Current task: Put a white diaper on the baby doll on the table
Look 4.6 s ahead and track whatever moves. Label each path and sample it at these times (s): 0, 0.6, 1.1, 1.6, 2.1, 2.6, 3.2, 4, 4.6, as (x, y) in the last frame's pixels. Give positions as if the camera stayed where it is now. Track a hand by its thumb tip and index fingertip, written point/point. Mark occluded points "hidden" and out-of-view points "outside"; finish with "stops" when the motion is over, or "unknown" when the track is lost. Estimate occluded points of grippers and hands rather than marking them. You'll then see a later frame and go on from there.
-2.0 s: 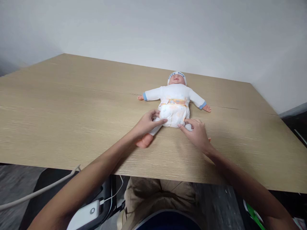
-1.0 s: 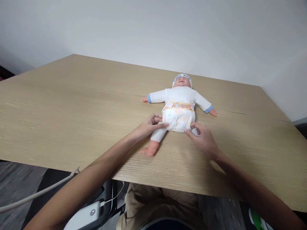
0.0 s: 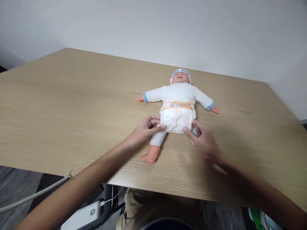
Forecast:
left hand: (167, 126)/(163, 120) (169, 121)/(169, 122) (166, 114)/(168, 119) (172, 132)/(169, 126) (173, 132)/(170, 127) (167, 119)/(167, 120) (162, 119)/(158, 113) (173, 102)/(171, 95) (169, 101)/(164, 100)
right hand: (184, 129)/(188, 131) (183, 128)/(186, 133) (183, 127)/(184, 130) (178, 132)/(182, 133) (179, 132)/(183, 131) (181, 132)/(188, 134) (191, 136)/(194, 123) (192, 106)/(189, 98) (191, 104)/(191, 100)

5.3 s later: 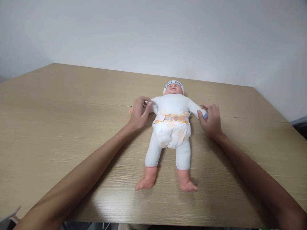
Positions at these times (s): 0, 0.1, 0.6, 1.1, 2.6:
baby doll in white outfit and cap: (173, 110) (173, 110) (173, 110) (178, 122) outside
white diaper with orange waistband: (172, 130) (172, 130) (172, 130) (186, 155) outside
left hand: (153, 103)/(151, 104) (151, 104)/(149, 104) (153, 108)/(148, 110) (155, 133)/(156, 130) outside
right hand: (198, 113)/(199, 107) (199, 112)/(200, 107) (195, 112)/(195, 114) (200, 125)/(197, 123) outside

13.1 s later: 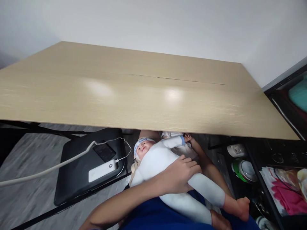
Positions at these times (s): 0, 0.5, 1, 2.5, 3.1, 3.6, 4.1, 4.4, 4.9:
baby doll in white outfit and cap: (167, 167) (166, 168) (164, 170) (161, 183) (185, 138) (183, 113) (176, 96) (173, 86) (170, 75)

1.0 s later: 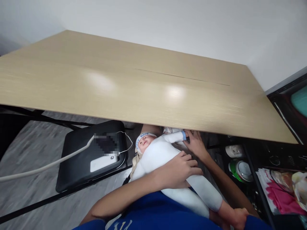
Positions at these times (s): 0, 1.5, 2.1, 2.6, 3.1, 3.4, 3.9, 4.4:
baby doll in white outfit and cap: (166, 164) (165, 174) (189, 134) (186, 111) (180, 94) (177, 83) (175, 72) (177, 67)
right hand: (185, 140)/(184, 132) (173, 144)/(167, 136) (212, 117)/(214, 110) (203, 107)/(208, 103) unknown

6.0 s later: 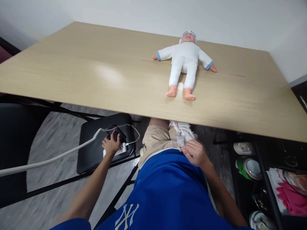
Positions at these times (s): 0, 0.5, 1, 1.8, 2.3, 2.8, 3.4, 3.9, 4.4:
white diaper with orange waistband: (182, 132) (182, 132) (182, 132) (182, 132) (182, 132) (185, 140) (184, 102) (180, 120) (177, 116)
left hand: (119, 134)/(113, 132) (120, 133)/(114, 131) (121, 134)/(113, 131) (121, 134)/(114, 132) (159, 139)/(158, 138) (184, 134)/(180, 139) (174, 121)/(170, 119) (174, 130)/(168, 124) (164, 118)/(161, 111)
right hand: (183, 149)/(181, 153) (183, 147)/(181, 152) (187, 146)/(184, 150) (188, 145)/(184, 149) (194, 134)/(194, 135) (191, 142)/(189, 142) (191, 131)/(189, 130) (195, 122)/(195, 113) (168, 112)/(170, 99)

